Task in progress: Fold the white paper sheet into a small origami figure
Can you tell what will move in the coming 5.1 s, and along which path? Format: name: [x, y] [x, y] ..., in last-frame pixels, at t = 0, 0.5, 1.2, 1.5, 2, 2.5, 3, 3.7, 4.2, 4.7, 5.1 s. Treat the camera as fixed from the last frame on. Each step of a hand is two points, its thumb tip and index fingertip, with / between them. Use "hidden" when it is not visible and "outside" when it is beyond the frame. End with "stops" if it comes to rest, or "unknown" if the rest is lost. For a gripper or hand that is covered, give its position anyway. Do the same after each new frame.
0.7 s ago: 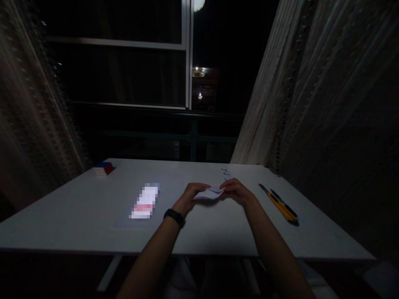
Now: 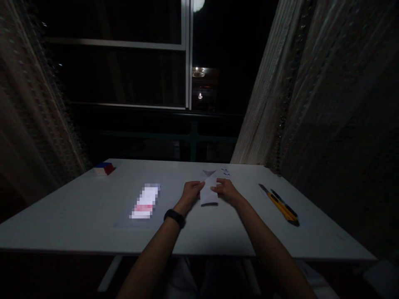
left hand: [206, 183]/[206, 189] [205, 182]/[204, 188] [207, 184]/[206, 182] [208, 187]/[206, 180] [208, 185]/[210, 182] [206, 180]/[214, 187] [208, 185]/[205, 179] [209, 187]/[208, 184] [206, 183]/[204, 182] [205, 183]/[204, 182] [205, 184]/[206, 185]
right hand: [212, 188]/[210, 182] [213, 184]/[214, 189] [213, 183]/[213, 179] [214, 183]/[214, 182] [213, 185]/[214, 181] [211, 183]/[212, 181] [213, 183]/[214, 179] [213, 185]/[214, 179] [213, 179]/[215, 179] stops

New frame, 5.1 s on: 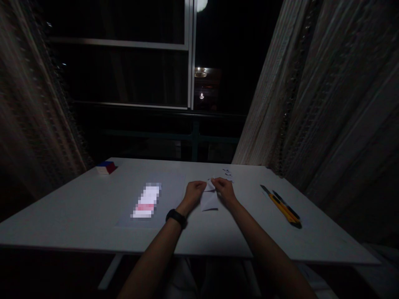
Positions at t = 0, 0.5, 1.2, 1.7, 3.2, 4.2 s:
left hand: [207, 185]/[208, 186] [209, 186]/[209, 187] [211, 192]/[210, 185] [210, 189]/[209, 186] [209, 183]/[210, 179] [207, 185]/[208, 186]

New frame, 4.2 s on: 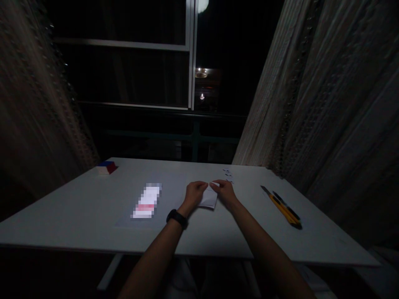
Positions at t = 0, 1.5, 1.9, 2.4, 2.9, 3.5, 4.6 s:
folded white paper: [209, 196] [210, 204] [211, 205] [210, 202] [209, 202] [207, 198] [206, 192]
left hand: [208, 185]/[209, 187] [214, 194]/[206, 197] [214, 195]/[206, 197] [212, 193]/[208, 194] [212, 190]/[209, 193] [209, 187]/[207, 189] [206, 183]/[205, 184]

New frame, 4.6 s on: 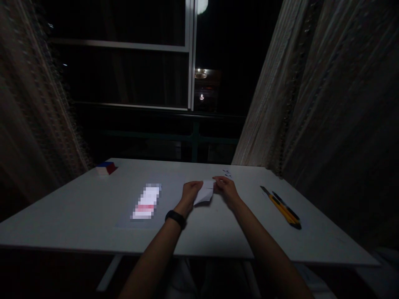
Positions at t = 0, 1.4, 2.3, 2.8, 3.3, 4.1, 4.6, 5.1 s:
folded white paper: [205, 192] [207, 195] [206, 201] [205, 199] [205, 200] stops
right hand: [215, 180]/[213, 179] [212, 187]/[211, 182] [209, 192]/[209, 185] [210, 189]/[211, 187] [210, 189]/[211, 187] [210, 192]/[212, 189] [209, 188]/[212, 192] [206, 192]/[208, 196]

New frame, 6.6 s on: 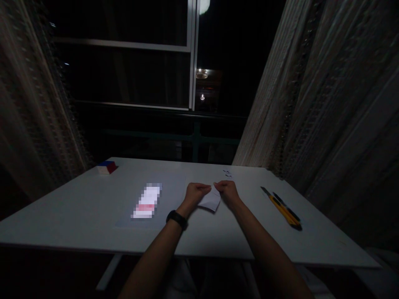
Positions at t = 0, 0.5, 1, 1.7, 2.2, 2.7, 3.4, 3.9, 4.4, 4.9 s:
right hand: [213, 184]/[216, 189] [213, 184]/[216, 188] [212, 186]/[216, 190] [211, 190]/[214, 194] [209, 192]/[211, 194] [213, 186]/[214, 188] [215, 183]/[217, 186] [215, 182]/[217, 187] [213, 185]/[211, 184] [213, 189]/[210, 184]

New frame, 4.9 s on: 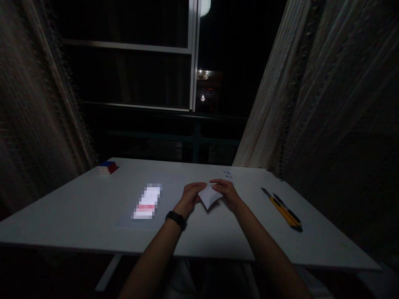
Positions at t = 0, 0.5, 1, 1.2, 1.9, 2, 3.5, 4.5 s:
folded white paper: [209, 196] [211, 197] [208, 188] [212, 190] [211, 190] [211, 190] [207, 184] [207, 186]
left hand: [206, 185]/[206, 184] [209, 187]/[206, 183] [204, 183]/[199, 180] [211, 191]/[205, 179] [207, 190]/[209, 184] unknown
right hand: [213, 188]/[210, 183] [214, 187]/[212, 186] [212, 188]/[212, 182] [215, 182]/[216, 179] [219, 188]/[217, 185] [219, 188]/[217, 186] [213, 178]/[211, 181] [208, 185]/[209, 185]

